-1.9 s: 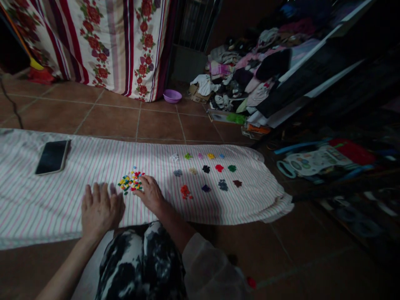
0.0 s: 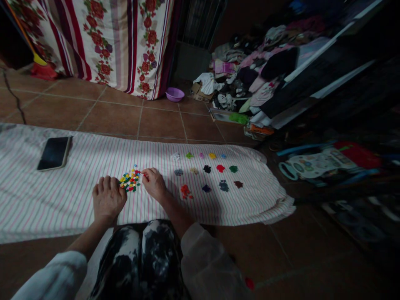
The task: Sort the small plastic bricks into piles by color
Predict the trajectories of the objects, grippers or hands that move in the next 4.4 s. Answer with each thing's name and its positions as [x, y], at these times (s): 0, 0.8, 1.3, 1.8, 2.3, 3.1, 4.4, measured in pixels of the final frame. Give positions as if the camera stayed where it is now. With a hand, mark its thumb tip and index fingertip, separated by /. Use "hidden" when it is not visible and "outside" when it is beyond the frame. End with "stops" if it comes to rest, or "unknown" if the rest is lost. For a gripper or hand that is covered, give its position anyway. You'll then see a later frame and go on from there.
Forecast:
small red brick: [144, 174] [185, 171] [213, 170] [225, 167] [223, 167] hidden hidden
right hand: [145, 177]/[141, 174] [185, 173]/[182, 170] [214, 172]/[211, 169] [228, 167]/[225, 166] [224, 166]/[220, 167] [224, 164]/[220, 161] [136, 185]/[132, 181]

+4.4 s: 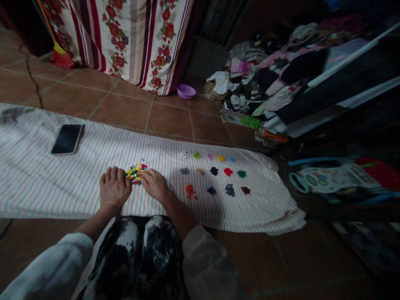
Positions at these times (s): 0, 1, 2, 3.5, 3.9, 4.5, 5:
small orange brick: hidden [142, 175] [142, 176] [193, 194] [192, 195] [192, 196] hidden
right hand: [141, 179]/[138, 174] [143, 178]/[139, 176] [140, 177]/[140, 176] [197, 195]/[194, 193] [194, 196]/[192, 193] [195, 201]/[191, 197] [191, 204]/[185, 199]

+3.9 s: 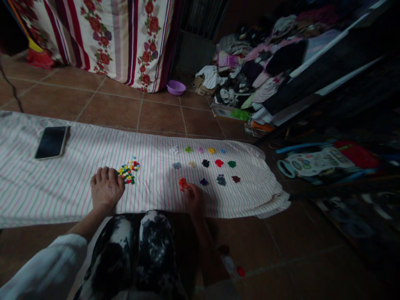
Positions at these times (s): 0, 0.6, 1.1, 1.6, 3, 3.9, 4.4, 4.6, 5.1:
small orange brick: hidden hidden hidden hidden [135, 166] [141, 169] [161, 180] [177, 180] [192, 184]
right hand: [187, 189]/[186, 185] [189, 193]/[184, 190] [185, 196]/[179, 192] [181, 194]/[174, 190] [135, 169]/[133, 167] [142, 169]/[141, 169] [162, 182]/[159, 180] [179, 182]/[177, 181] [195, 183]/[192, 181]

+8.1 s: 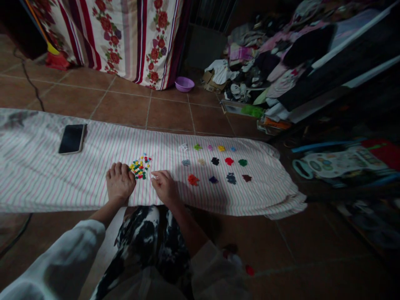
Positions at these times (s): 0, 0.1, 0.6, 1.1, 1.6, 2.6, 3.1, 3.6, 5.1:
small red brick: hidden hidden [140, 177] [142, 176] [148, 176] [210, 170] [232, 167] [233, 165] hidden
right hand: [155, 178]/[150, 174] [148, 178]/[144, 174] [146, 179]/[141, 175] [142, 179]/[141, 176] [148, 177]/[146, 175] [210, 171]/[207, 170] [234, 169]/[231, 167] [234, 167]/[232, 164] [167, 171]/[161, 169]

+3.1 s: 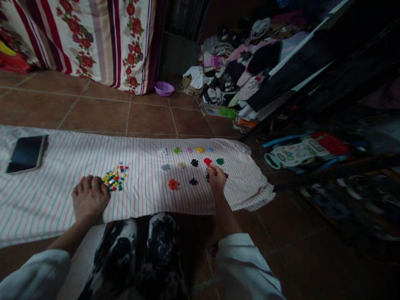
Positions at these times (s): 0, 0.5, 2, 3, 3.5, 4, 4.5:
small red brick: hidden hidden hidden hidden [121, 178] [127, 175] [135, 174]
right hand: [211, 169]/[209, 166] [213, 166]/[210, 164] [144, 178]/[139, 176] [121, 182]/[116, 179] [119, 181]/[119, 179] [126, 177]/[125, 176] [133, 176]/[131, 174]

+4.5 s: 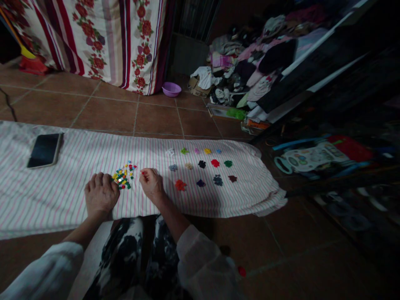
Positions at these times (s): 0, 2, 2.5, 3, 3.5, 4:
small red brick: [143, 173] [218, 162] [218, 161] hidden hidden hidden
right hand: [142, 175]/[140, 173] [218, 162]/[215, 161] [219, 163]/[216, 160] [210, 155]/[206, 150] [150, 169]/[142, 165] [140, 170]/[132, 164]

